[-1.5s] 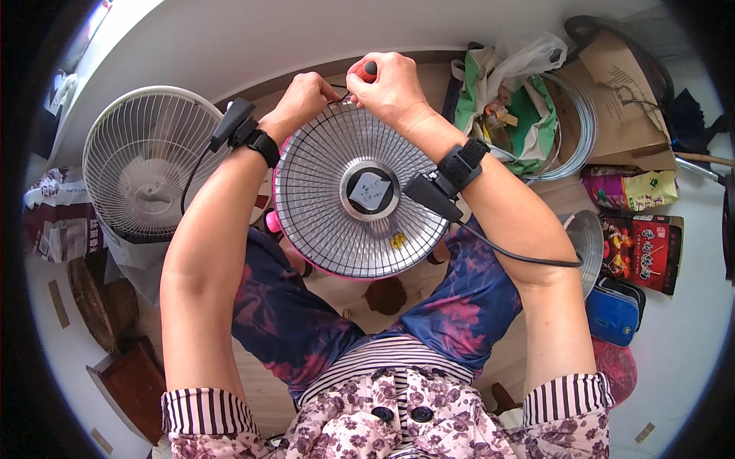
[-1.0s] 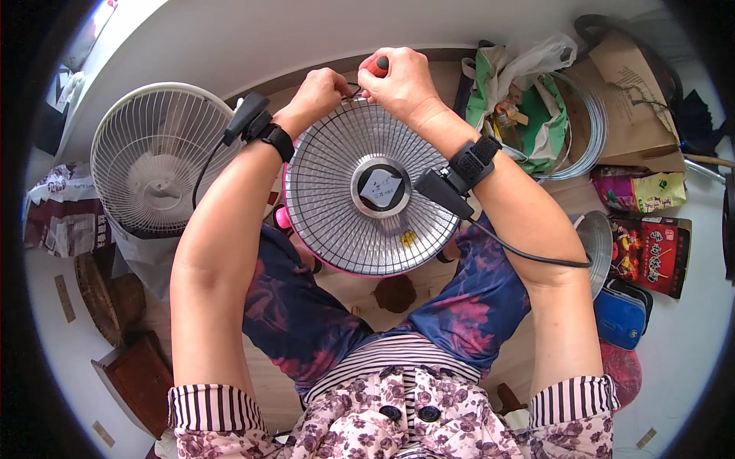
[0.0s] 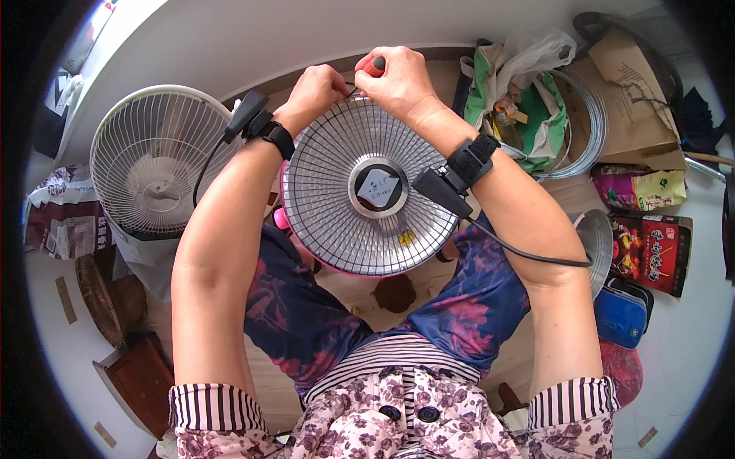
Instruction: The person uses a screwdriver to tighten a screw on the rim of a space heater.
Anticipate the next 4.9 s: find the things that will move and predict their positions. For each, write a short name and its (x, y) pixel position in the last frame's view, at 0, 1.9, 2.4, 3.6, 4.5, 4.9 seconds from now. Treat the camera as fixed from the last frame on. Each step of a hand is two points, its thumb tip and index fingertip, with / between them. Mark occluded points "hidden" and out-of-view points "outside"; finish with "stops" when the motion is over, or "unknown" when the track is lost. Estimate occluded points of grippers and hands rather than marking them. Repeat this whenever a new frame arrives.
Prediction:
small metal clip with screw: hidden hidden (343, 81) (325, 62) (325, 56) (323, 51)
left hand: (341, 92)/(344, 86) (345, 90)/(341, 89) (344, 71)/(343, 74) (319, 54)/(322, 56) (319, 48)/(320, 48) (316, 49)/(318, 48)
right hand: (359, 72)/(362, 70) (361, 70)/(361, 69) (366, 66)/(366, 62) (370, 65)/(364, 58) (379, 68)/(370, 57) (370, 77)/(368, 64)

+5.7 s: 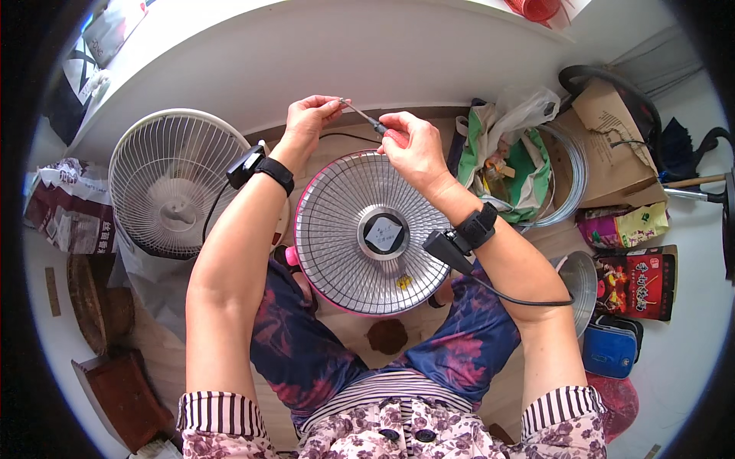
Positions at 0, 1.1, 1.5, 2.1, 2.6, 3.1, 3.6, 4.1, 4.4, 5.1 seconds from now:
red-handled screwdriver: (381, 129) (390, 110) (405, 98) (378, 126) (390, 146) (402, 128) (405, 118) (393, 119) stops
small metal clip with screw: (345, 101) (351, 104) (365, 104) (359, 102) (308, 100) (350, 143) (368, 136) (369, 142) (368, 140) (374, 135)
left hand: (336, 96)/(339, 95) (347, 98)/(350, 96) (360, 101)/(364, 101) (354, 100)/(357, 101) (300, 96)/(307, 95) (337, 133)/(346, 133) (360, 130)/(365, 129) (366, 136)/(365, 135) (364, 136)/(364, 131) (370, 130)/(369, 129)
right hand: (389, 133)/(384, 117) (383, 116)/(381, 103) (394, 102)/(403, 122) (372, 138)/(386, 146) (375, 151)/(388, 163) (380, 142)/(374, 139) (379, 133)/(377, 132) (375, 137)/(376, 138) (372, 136)/(373, 139) (377, 131)/(377, 133)

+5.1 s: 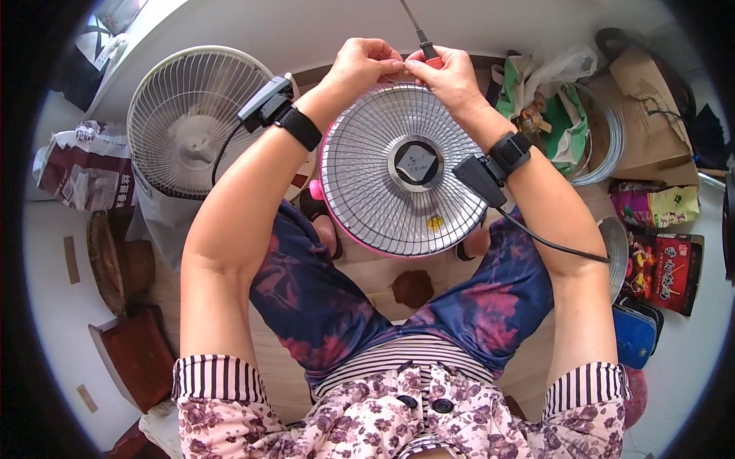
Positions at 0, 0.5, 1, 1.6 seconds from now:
red-handled screwdriver: (425, 44) (428, 46) (431, 53) (430, 64)
left hand: (401, 60)/(399, 60) (397, 62)/(395, 63) (376, 72)/(373, 73) (383, 77)/(374, 70)
right hand: (408, 59)/(408, 62) (413, 58)/(415, 61) (420, 58)/(427, 64) (433, 63)/(443, 69)

